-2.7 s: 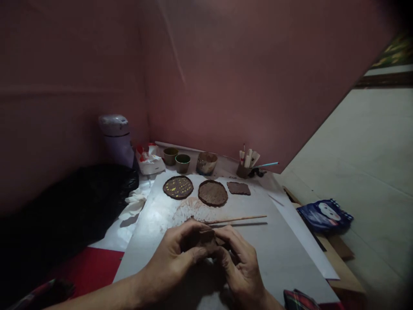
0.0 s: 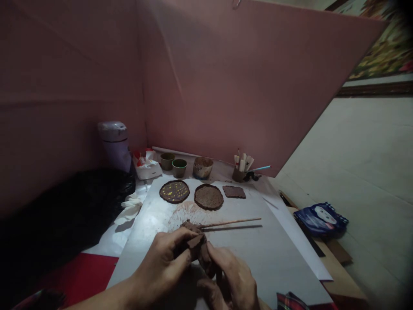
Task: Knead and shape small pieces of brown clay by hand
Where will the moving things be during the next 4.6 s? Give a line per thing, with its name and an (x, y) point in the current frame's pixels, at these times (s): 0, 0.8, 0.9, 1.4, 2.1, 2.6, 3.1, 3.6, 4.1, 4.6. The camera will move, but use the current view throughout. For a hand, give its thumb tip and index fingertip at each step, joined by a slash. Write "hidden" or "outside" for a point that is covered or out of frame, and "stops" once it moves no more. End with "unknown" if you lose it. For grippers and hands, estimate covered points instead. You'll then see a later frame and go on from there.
smooth piece of brown clay: (201, 251) (199, 246) (199, 243) (206, 251) (201, 268) (199, 274) (200, 277) (198, 278) (196, 279) (194, 281)
left hand: (199, 245)/(208, 250) (205, 256)/(209, 235) (204, 253)/(208, 236) (198, 263)/(211, 233) (177, 213)/(184, 211) (179, 211)/(187, 210) (179, 211)/(188, 208) (179, 213)/(189, 213) (178, 215)/(189, 216) (178, 215)/(189, 217)
right hand: (206, 283)/(207, 248) (222, 260)/(217, 240) (222, 254)/(217, 235) (212, 266)/(207, 245) (203, 282)/(201, 256) (200, 291)/(201, 261) (200, 297)/(202, 266) (200, 298)/(200, 268) (198, 298)/(198, 268) (196, 296)/(196, 271)

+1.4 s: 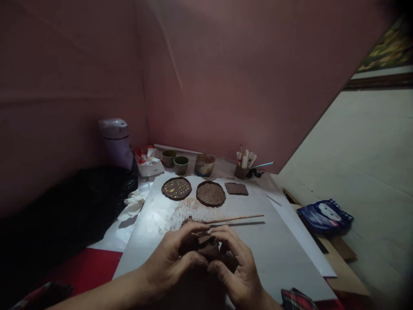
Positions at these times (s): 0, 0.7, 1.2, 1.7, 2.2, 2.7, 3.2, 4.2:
smooth piece of brown clay: (208, 247) (203, 264) (202, 269) (202, 273) (200, 274) (198, 274) (196, 276) (196, 278)
left hand: (200, 259)/(213, 229) (179, 210)/(186, 208) (181, 208)/(189, 206) (181, 208)/(190, 205) (181, 209)/(190, 210) (180, 212)/(191, 213) stops
right hand: (214, 262)/(209, 242) (205, 278)/(203, 252) (202, 286)/(203, 257) (203, 292)/(204, 262) (202, 294)/(202, 264) (200, 293)/(200, 264) (199, 291)/(198, 267) (199, 294)/(197, 268)

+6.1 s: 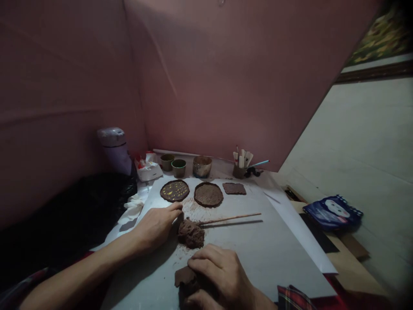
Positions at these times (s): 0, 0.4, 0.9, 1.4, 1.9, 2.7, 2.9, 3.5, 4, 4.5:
small ball of brown clay: (180, 218) (186, 211) (185, 212) (183, 214) (184, 216) (186, 215) (190, 213) (186, 217) (188, 214) (191, 213)
left hand: (170, 217)/(183, 217) (178, 208)/(188, 208) (177, 210)/(188, 209) (175, 212)/(186, 212) (176, 214)/(188, 215) (178, 212)/(192, 212) (183, 209)/(196, 209) (179, 213)/(193, 215) (183, 212)/(194, 214) (185, 209)/(197, 209)
right hand: (189, 292)/(188, 273) (187, 294)/(188, 272) (186, 297)/(187, 274) (186, 298)/(186, 274) (187, 296)/(186, 274) (185, 300)/(187, 273) (186, 299)/(188, 273) stops

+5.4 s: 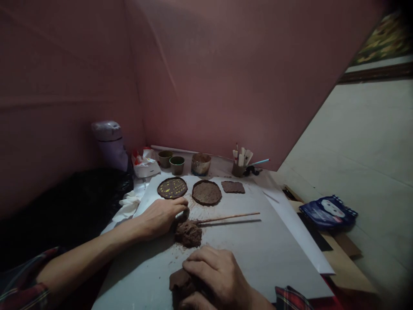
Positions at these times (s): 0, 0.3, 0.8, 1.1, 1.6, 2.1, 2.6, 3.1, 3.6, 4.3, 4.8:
smooth piece of brown clay: (182, 283) (181, 283) (182, 283) (182, 282) (182, 282) (182, 282) (182, 282) (190, 268) (199, 197) (187, 195) (188, 190)
small ball of brown clay: (183, 214) (188, 211) (182, 215) (188, 211) (186, 212) (183, 215) (189, 211) (184, 212) (176, 206) (172, 198) (173, 196)
left hand: (176, 212)/(190, 213) (183, 207)/(195, 207) (176, 213)/(188, 217) (183, 207)/(195, 209) (180, 209)/(192, 209) (177, 210)/(190, 212) (183, 206)/(196, 206) (177, 208)/(189, 205) (178, 205)/(177, 210) (173, 201)/(180, 194) (173, 201)/(180, 194)
right hand: (182, 298)/(183, 273) (182, 299)/(184, 274) (181, 302)/(183, 274) (182, 301)/(183, 273) (181, 302)/(183, 273) (181, 301)/(183, 274) (181, 300)/(182, 275) (193, 278)/(191, 256) (196, 198)/(198, 191) (185, 194)/(186, 194) (184, 188)/(187, 190)

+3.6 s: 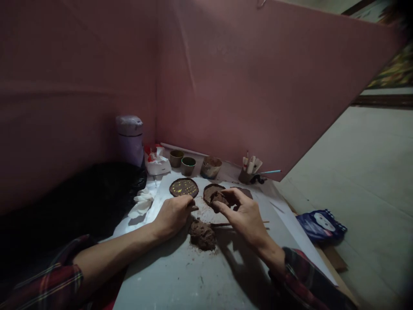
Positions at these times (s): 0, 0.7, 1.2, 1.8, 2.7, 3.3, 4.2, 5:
smooth piece of brown clay: (219, 201) (202, 197) (202, 192) (204, 193) (204, 190) (215, 196) (201, 208) (193, 207)
small ball of brown clay: (191, 207) (189, 199) (190, 197) (190, 196) (190, 197) (191, 194) (187, 193) (177, 190)
left hand: (193, 205)/(192, 210) (190, 201)/(197, 195) (190, 201)/(197, 195) (190, 202)/(197, 194) (190, 202)/(197, 195) (190, 202)/(196, 192) (191, 195)/(195, 188) (182, 185)/(186, 183)
right hand: (217, 201)/(217, 194) (201, 196)/(201, 196) (199, 189)/(201, 191) (203, 188)/(203, 191) (202, 186)/(202, 190) (212, 191)/(211, 194) (201, 202)/(197, 203) (194, 199)/(190, 200)

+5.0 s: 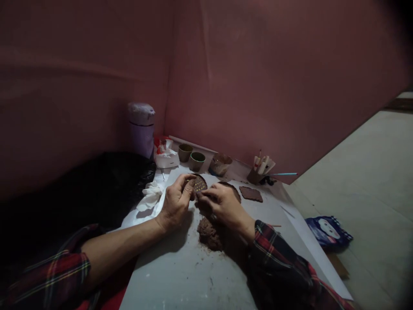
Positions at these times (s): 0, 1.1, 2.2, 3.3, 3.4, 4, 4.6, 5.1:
smooth piece of brown clay: (203, 204) (241, 228) (228, 249) (228, 252) (229, 252) (231, 248) (233, 249) (229, 251)
left hand: (194, 180)/(198, 179) (208, 203)/(216, 198) (223, 245)/(230, 245) (230, 251)/(227, 253) (230, 250)/(228, 251) (231, 254)/(235, 241) (234, 245)/(234, 219) (241, 261)/(242, 240)
right hand: (204, 195)/(200, 196) (248, 221)/(235, 218) (230, 260)/(226, 247) (226, 263)/(218, 248) (227, 262)/(219, 247) (237, 257)/(231, 248) (240, 255)/(237, 243) (233, 257)/(231, 242)

